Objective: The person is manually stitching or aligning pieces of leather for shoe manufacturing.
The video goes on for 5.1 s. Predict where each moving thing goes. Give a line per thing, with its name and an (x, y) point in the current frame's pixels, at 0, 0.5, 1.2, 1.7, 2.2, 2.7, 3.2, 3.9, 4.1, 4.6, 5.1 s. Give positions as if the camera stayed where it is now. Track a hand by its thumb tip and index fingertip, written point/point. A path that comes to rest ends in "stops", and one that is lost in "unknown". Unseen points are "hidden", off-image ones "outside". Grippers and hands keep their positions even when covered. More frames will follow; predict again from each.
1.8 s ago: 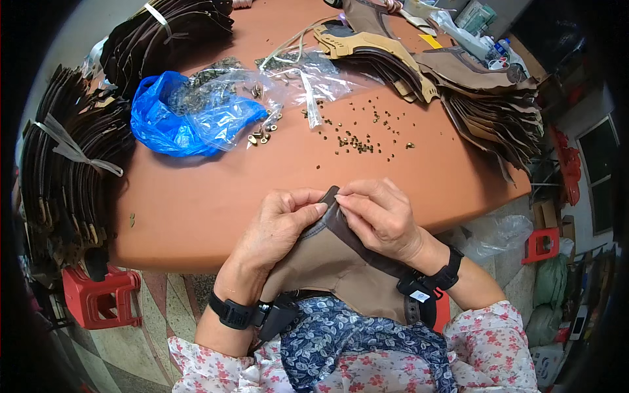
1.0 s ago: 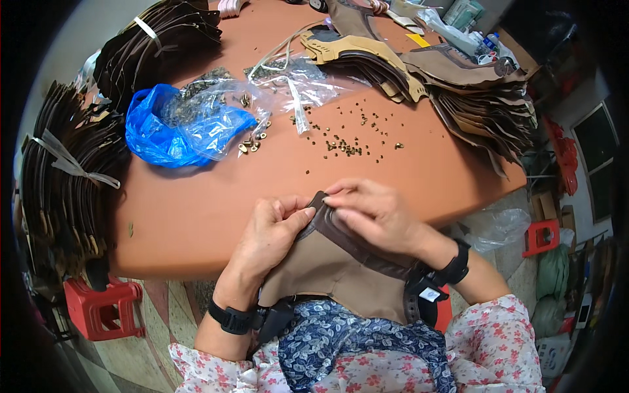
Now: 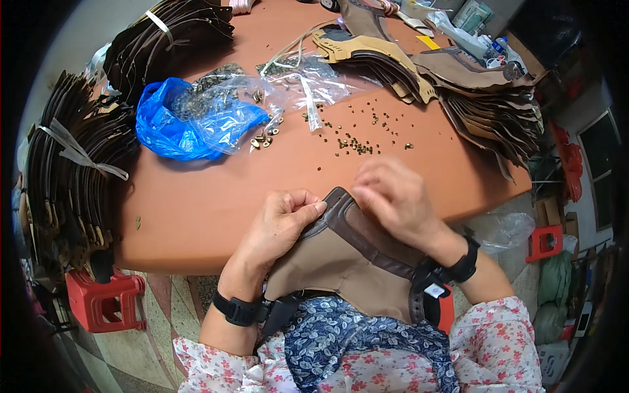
brown leather shoe upper: (344, 260) (339, 265) (339, 264) (338, 264) (340, 264) (339, 264) (339, 266) (340, 251) (326, 255) (324, 248) (350, 240)
right hand: (361, 189)/(365, 184) (344, 209)/(346, 205) (345, 203)/(345, 201) (344, 206)/(346, 202) (347, 209)/(346, 203) (345, 206)/(347, 203) (345, 225)/(335, 212) (414, 269)/(410, 250) (400, 255)/(395, 253) (416, 235)/(411, 223) (400, 159)/(390, 153)

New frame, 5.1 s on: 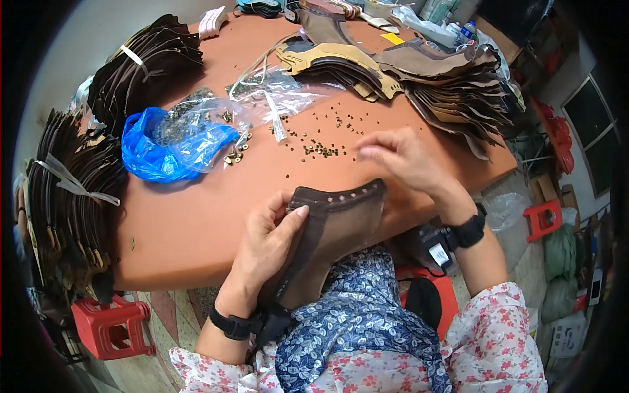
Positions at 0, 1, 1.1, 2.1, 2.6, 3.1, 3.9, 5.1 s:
brown leather shoe upper: (322, 239) (319, 233) (319, 233) (320, 233) (319, 234) (319, 234) (317, 235) (308, 243)
right hand: (365, 156)/(356, 152) (361, 134)/(365, 133) (362, 135)/(365, 135) (382, 164)/(385, 160) (385, 164)/(388, 161) (386, 168)/(384, 162) (356, 181)/(359, 177) (320, 193)/(322, 189)

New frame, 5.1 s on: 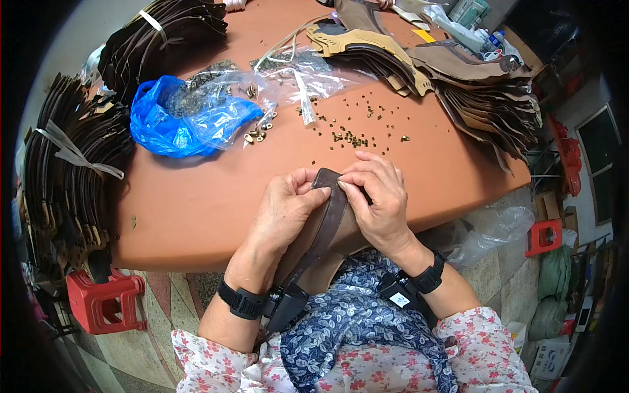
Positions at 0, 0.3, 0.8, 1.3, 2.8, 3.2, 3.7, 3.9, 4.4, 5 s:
right hand: (344, 185)/(347, 180) (344, 185)/(346, 181) (346, 191)/(345, 182) (343, 211)/(339, 188) (377, 143)/(381, 141) (334, 179)/(338, 173) (338, 185)/(336, 177) (336, 194)/(333, 181) (343, 191)/(335, 179) (337, 181)/(336, 174)

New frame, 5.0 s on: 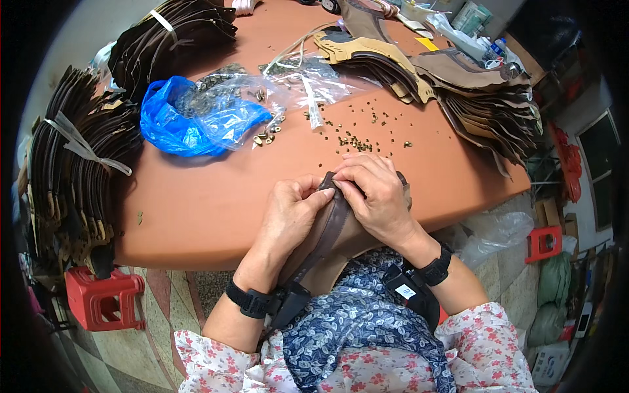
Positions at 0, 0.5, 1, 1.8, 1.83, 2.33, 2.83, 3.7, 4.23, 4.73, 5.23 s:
brown leather shoe upper: (331, 239) (326, 244) (335, 237) (335, 240) (334, 241) (345, 240) (440, 72) (468, 74) (458, 66) stops
left hand: (330, 191)/(335, 190) (327, 192)/(334, 192) (329, 191)/(334, 190) (310, 240)/(315, 208) (306, 244)/(311, 210) (288, 244)/(285, 226) (270, 191)/(249, 144) (305, 207)/(305, 189) (308, 207)/(306, 189) stops
right hand: (342, 184)/(342, 177) (343, 202)/(335, 187) (348, 180)/(345, 168) (365, 163)/(369, 163) (368, 163)/(371, 163) (389, 190)/(384, 182) (513, 67)/(509, 58) (507, 69)/(510, 62) (464, 94)/(460, 83) (455, 93)/(459, 85) (380, 79)/(367, 48)

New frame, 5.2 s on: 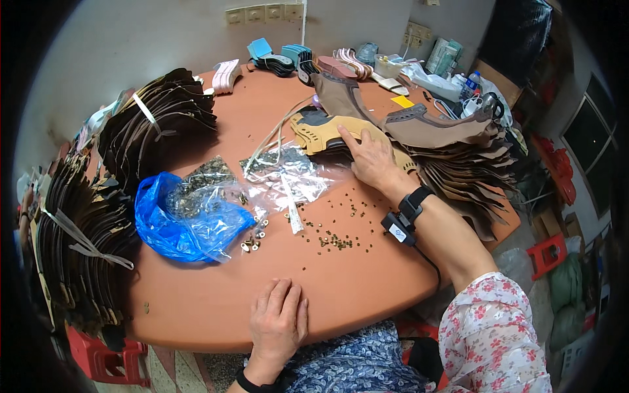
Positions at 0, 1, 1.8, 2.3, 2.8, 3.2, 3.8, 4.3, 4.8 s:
brown and tan leather shoe upper: (349, 131) (332, 132) (404, 111) (340, 339) (352, 351) stops
left hand: (301, 303)/(297, 288) (302, 303)/(297, 287) (303, 297)/(296, 281) (251, 322)/(245, 294) (320, 304)/(320, 308) stops
right hand: (359, 158)/(343, 127) (341, 148)/(349, 136) (436, 88)/(438, 78) (361, 311)/(351, 306) (376, 283)/(376, 278) (383, 216)/(383, 214) (382, 238)/(383, 239) (381, 256)/(379, 252) (365, 260)/(370, 256)

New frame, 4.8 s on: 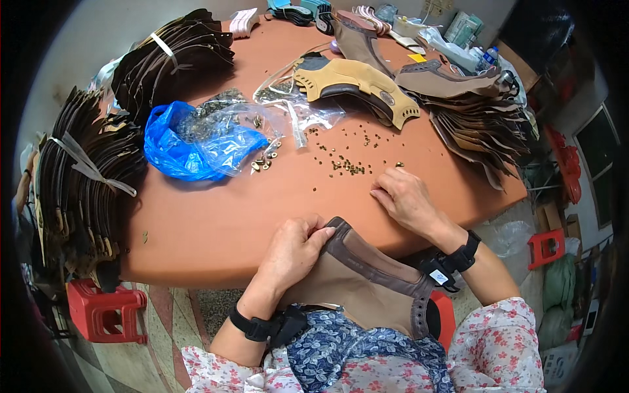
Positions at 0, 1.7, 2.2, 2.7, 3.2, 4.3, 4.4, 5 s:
right hand: (374, 193)/(380, 189) (347, 227)/(353, 219) (344, 228)/(348, 222) (344, 225)/(343, 222) (346, 228)/(350, 220) (350, 224)/(350, 223) (355, 224)/(356, 225) (393, 140)/(392, 137)

